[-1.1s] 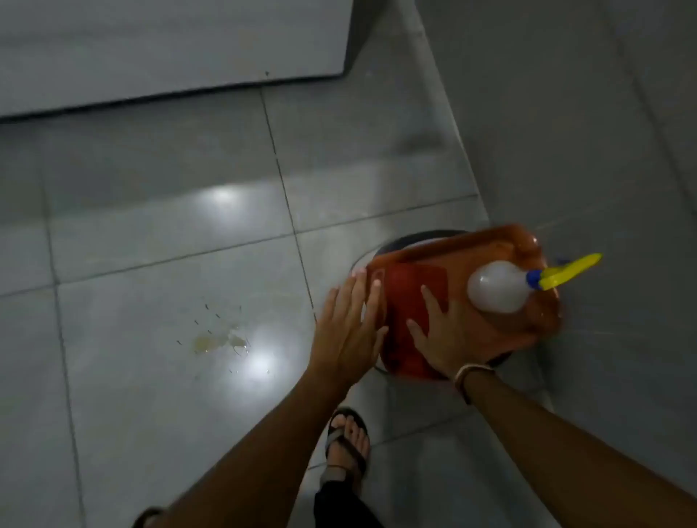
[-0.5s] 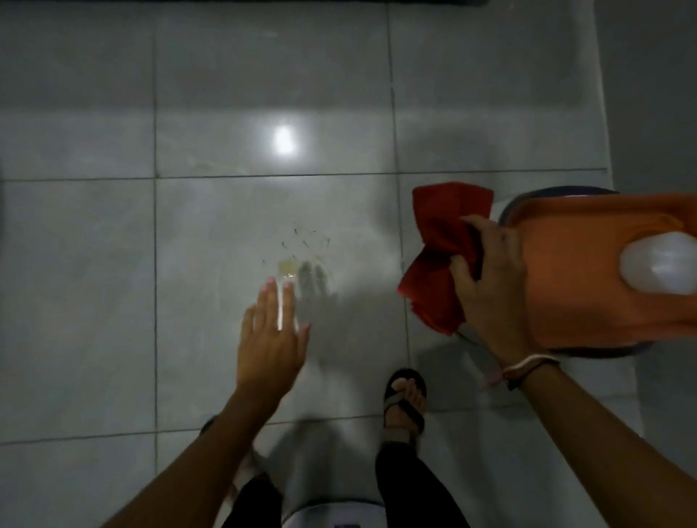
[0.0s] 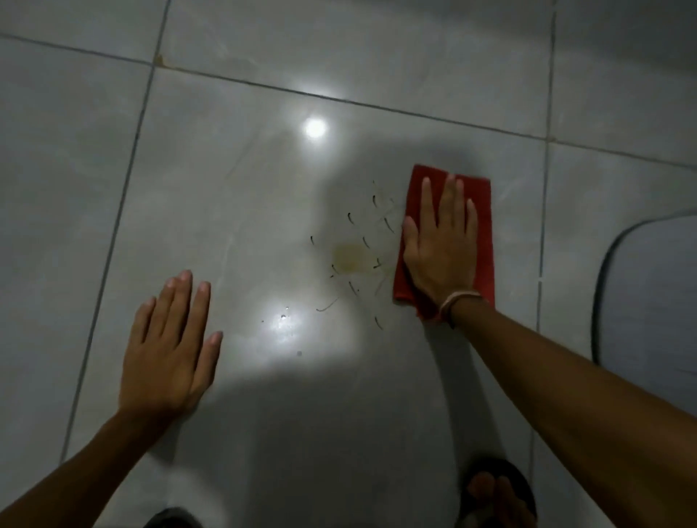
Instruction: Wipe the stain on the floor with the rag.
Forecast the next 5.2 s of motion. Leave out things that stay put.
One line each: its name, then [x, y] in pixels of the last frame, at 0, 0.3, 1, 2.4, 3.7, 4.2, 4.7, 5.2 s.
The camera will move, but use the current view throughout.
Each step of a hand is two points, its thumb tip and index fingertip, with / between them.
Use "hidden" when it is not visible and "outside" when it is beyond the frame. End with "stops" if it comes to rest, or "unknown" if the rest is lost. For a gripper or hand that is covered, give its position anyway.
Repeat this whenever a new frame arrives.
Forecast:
red rag: [444, 244] [334, 334] [390, 367] [334, 339] [396, 220] [310, 266] [334, 285] [553, 420]
left hand: [213, 332]/[195, 284] [207, 331]/[193, 285] [205, 331]/[193, 284] [205, 330]/[192, 284] [204, 329]/[193, 283] [201, 329]/[191, 285] [204, 330]/[191, 284] [408, 381]/[348, 298]
right hand: [408, 218]/[433, 180] [298, 351]/[281, 308] [373, 392]/[336, 365] [303, 356]/[280, 313] [362, 211]/[361, 168] [274, 278]/[253, 239] [299, 291]/[284, 256] [575, 366]/[538, 301]

